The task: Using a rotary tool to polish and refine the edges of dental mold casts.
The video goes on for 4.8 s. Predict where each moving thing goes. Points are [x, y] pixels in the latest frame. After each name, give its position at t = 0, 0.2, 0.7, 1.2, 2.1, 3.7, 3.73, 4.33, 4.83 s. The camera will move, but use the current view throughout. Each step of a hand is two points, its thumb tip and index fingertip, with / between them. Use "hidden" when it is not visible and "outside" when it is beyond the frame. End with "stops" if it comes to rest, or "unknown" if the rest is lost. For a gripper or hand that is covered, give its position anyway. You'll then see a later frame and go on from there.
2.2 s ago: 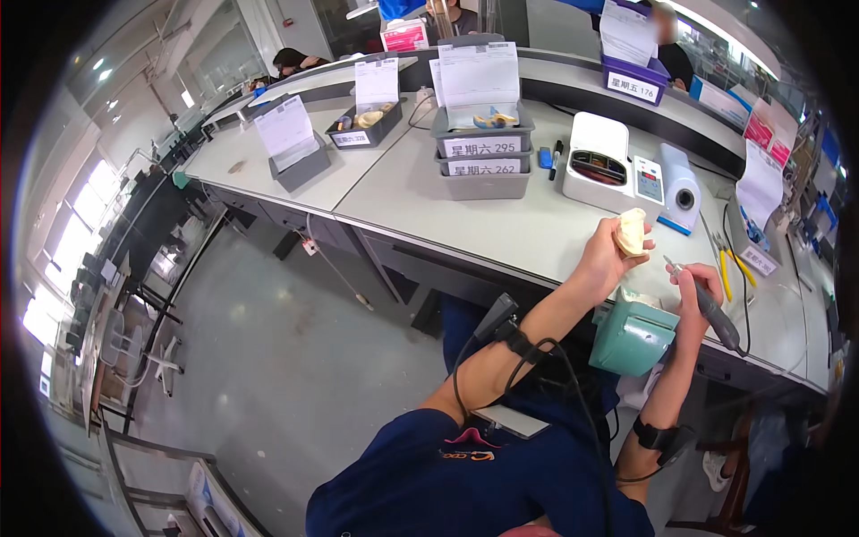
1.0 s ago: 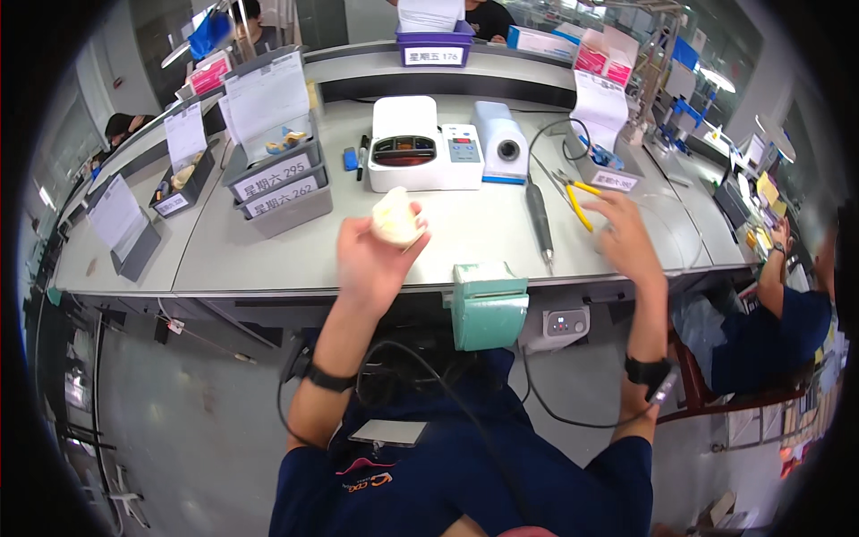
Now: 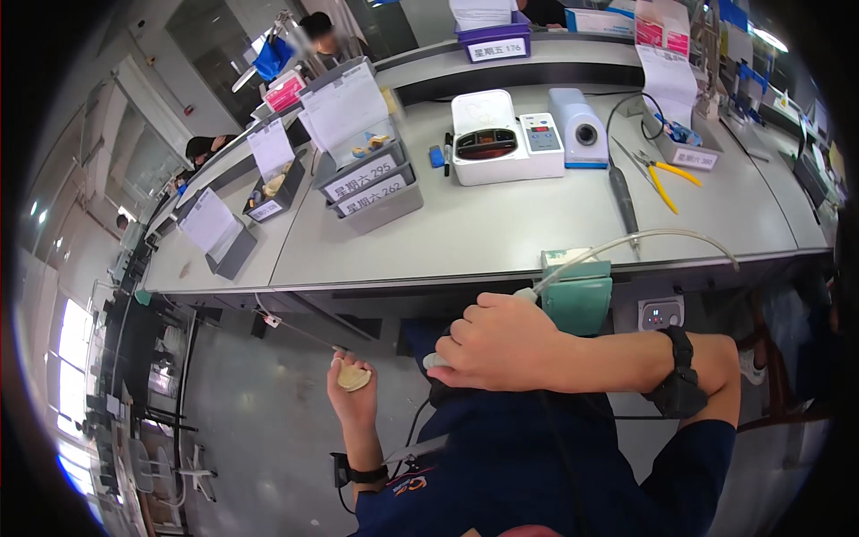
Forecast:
cream dental cast: [353, 377] [362, 372] [276, 249] [317, 148] [341, 167] stops
cream dental cast with pinkish top: hidden hidden [358, 162] [358, 162] [358, 162] [360, 165] [359, 165] [335, 147] [309, 128]
light gray air nozzle with hose: [463, 346] [469, 347] [688, 230] [693, 239] [687, 236] [681, 231] [681, 230] [673, 225] [670, 221]
left hand: [332, 363]/[336, 354] [353, 357]/[353, 345] [272, 257]/[270, 237] [319, 151]/[314, 146] [362, 156]/[356, 147] [347, 168]/[341, 156] [347, 165]/[341, 154] [372, 172]/[348, 149] [317, 146]/[296, 113]
right hand: [443, 374]/[473, 356] [460, 363]/[489, 344] [697, 204]/[700, 224] [702, 217]/[707, 239] [698, 218]/[702, 239] [698, 217]/[703, 236] [698, 216]/[703, 236] [693, 213]/[698, 232] [689, 210]/[694, 224]

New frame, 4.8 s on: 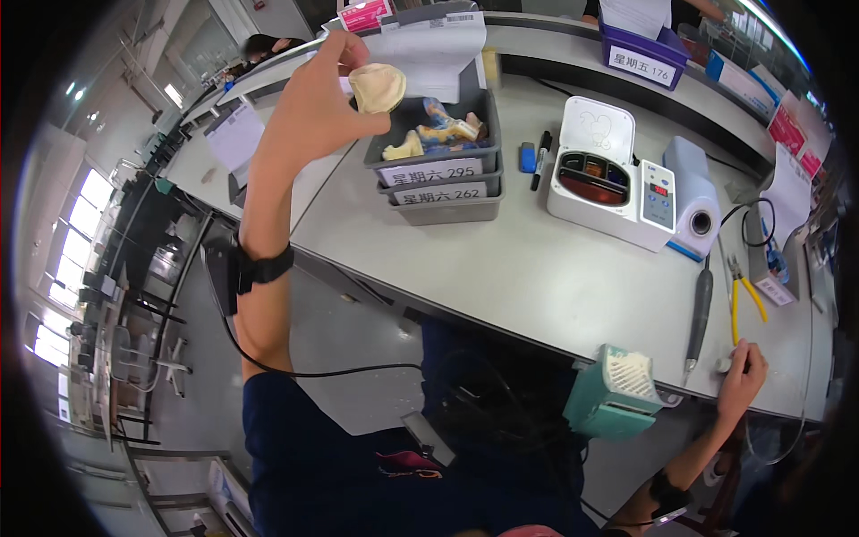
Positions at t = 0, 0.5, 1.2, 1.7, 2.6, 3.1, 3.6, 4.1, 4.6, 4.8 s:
cream dental cast with pinkish top: [377, 87] [403, 166] [598, 270] [617, 285] [624, 299] [623, 301] [622, 309] [624, 309] [625, 283] [622, 291]
dark gray rotary handpiece: [699, 315] [699, 315] [708, 303] [696, 368] [692, 367] [690, 369] [699, 371] [701, 372] [705, 360] [698, 376]
light gray air nozzle with hose: [725, 364] [724, 372] [741, 391] stops
left hand: [381, 112]/[364, 58] [405, 213]/[386, 111] [613, 282]/[608, 245] [612, 251]/[628, 259] [629, 262]/[647, 282] [636, 269]/[648, 274] [639, 273]/[650, 279] [644, 282]/[652, 280] [636, 267]/[634, 263] [631, 260]/[634, 264]
right hand: [742, 345]/[738, 358] [745, 345]/[746, 355] [697, 317]/[700, 343] [660, 351]/[673, 320] [654, 331]/[664, 336] [650, 337]/[660, 340] [664, 332]/[673, 331] [669, 335]/[677, 338] [684, 318]/[688, 309] [663, 339]/[672, 330]

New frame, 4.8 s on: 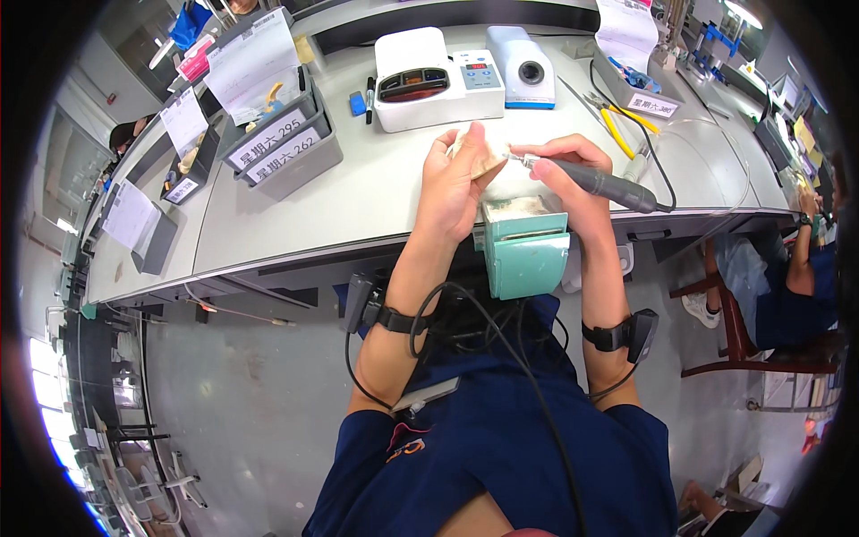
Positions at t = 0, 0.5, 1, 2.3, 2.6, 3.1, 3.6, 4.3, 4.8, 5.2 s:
cream dental cast with pinkish top: [481, 156] [484, 158] [480, 153] [482, 155] [487, 155] [480, 155] [428, 175] [285, 318] [259, 340] [188, 125]
dark gray rotary handpiece: [596, 181] [587, 182] [599, 182] [593, 181] [598, 182] [618, 163] [572, 133] [574, 142] stops
light gray air nozzle with hose: [638, 164] [638, 164] [638, 164] [638, 164] [638, 164] [638, 164] [638, 164] [657, 164] [450, 274] [603, 152]
left hand: [464, 119]/[478, 128] [467, 123]/[489, 128] [475, 122]/[473, 129] [478, 126]/[490, 125] [475, 127]/[491, 126] [478, 129]/[490, 124] [421, 149]/[432, 150] [269, 319]/[279, 285] [275, 332]/[258, 303] [198, 122]/[192, 108]
right hand: [534, 165]/[539, 154] [519, 168]/[525, 157] [534, 158]/[540, 152] [528, 161]/[533, 154] [532, 161]/[539, 159] [557, 132]/[564, 151] [570, 147]/[588, 122] [649, 178]/[654, 169] [475, 275]/[525, 241] [605, 163]/[631, 158]

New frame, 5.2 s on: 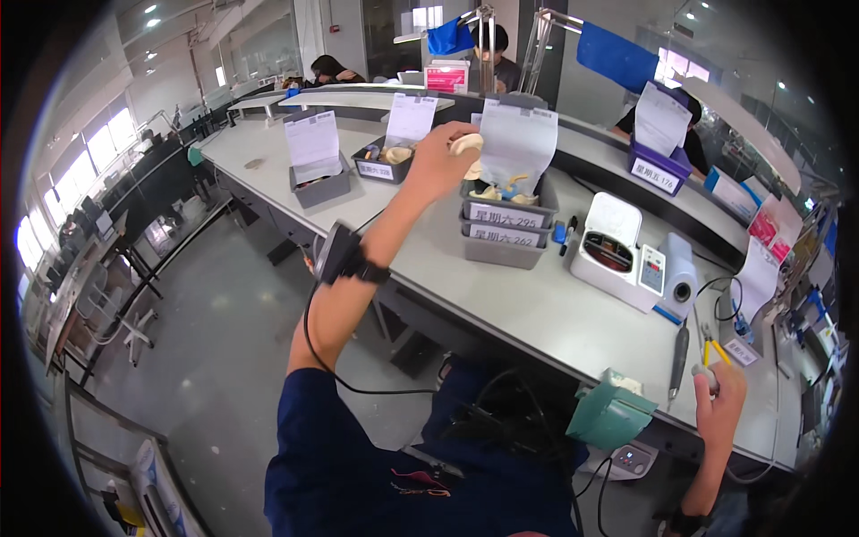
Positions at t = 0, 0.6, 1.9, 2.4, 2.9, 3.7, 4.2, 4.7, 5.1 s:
cream dental cast with pinkish top: [466, 146] [497, 181] hidden hidden hidden hidden hidden hidden hidden
light gray air nozzle with hose: [706, 377] [718, 407] [710, 394] [710, 399] [701, 420] [568, 444] [559, 434] [566, 437] [571, 444]
gray tray labeled 295 with paperwork: [509, 201] [517, 199] [325, 164] stops
yellow dental cast: hidden hidden [521, 216] [519, 215] [420, 168] [354, 360] [321, 349] [328, 355] [335, 352]
left hand: [471, 150]/[471, 134] [502, 210]/[481, 201] [334, 157]/[307, 151] [516, 222]/[533, 205] [415, 166]/[429, 152] [341, 344]/[362, 341] [297, 333]/[324, 332] [320, 341]/[331, 334] [313, 337]/[333, 328]
right hand: [694, 383]/[710, 387] [714, 402]/[720, 407] [710, 397]/[716, 397] [716, 412]/[718, 396] [684, 433]/[703, 417] [541, 447]/[573, 438] [538, 443]/[573, 434] [535, 443]/[570, 445] [541, 448]/[574, 452]

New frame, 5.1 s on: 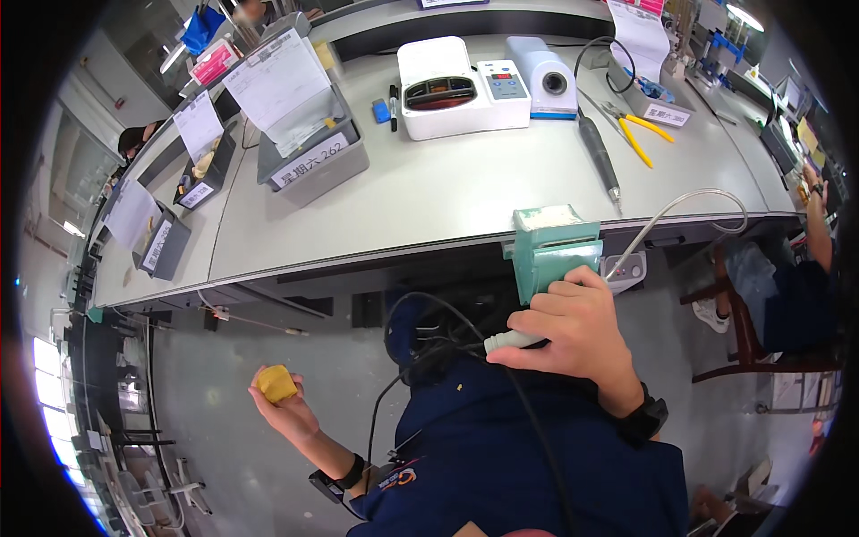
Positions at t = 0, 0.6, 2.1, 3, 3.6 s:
light gray air nozzle with hose: [519, 338] [540, 339] [534, 328] [535, 329] [521, 336]
yellow dental cast: [277, 384] [285, 376] [297, 376] stops
left hand: [248, 390]/[257, 367] [294, 374]/[275, 365] [251, 390]/[281, 356] [258, 389]/[278, 360] [271, 372]/[277, 358]
right hand: [498, 352]/[538, 333] [512, 357]/[544, 330] [505, 349]/[535, 315] [509, 351]/[535, 316] [499, 350]/[540, 334]

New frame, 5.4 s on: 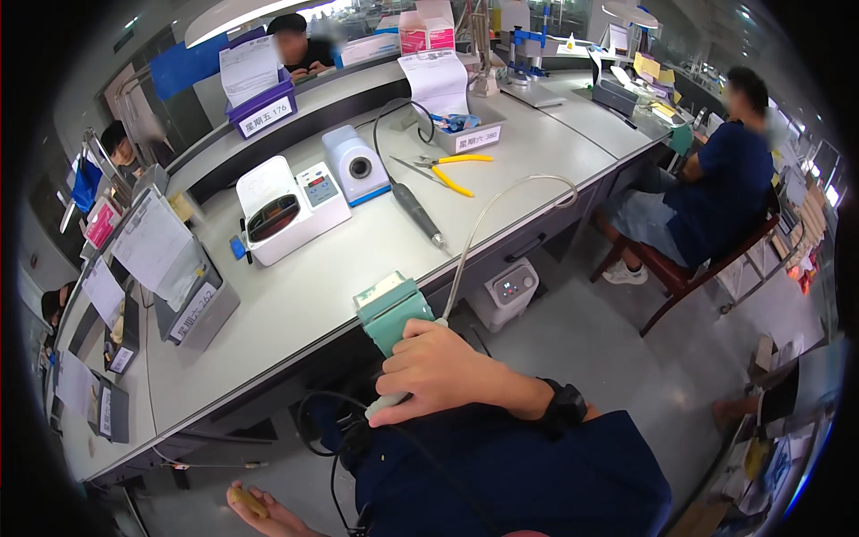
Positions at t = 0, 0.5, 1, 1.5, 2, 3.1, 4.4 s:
left hand: [236, 501]/[234, 487] [227, 503]/[217, 485] [258, 484]/[216, 484] [260, 489]/[222, 485] [233, 507]/[232, 481] [260, 487]/[233, 480] [237, 497]/[235, 471]

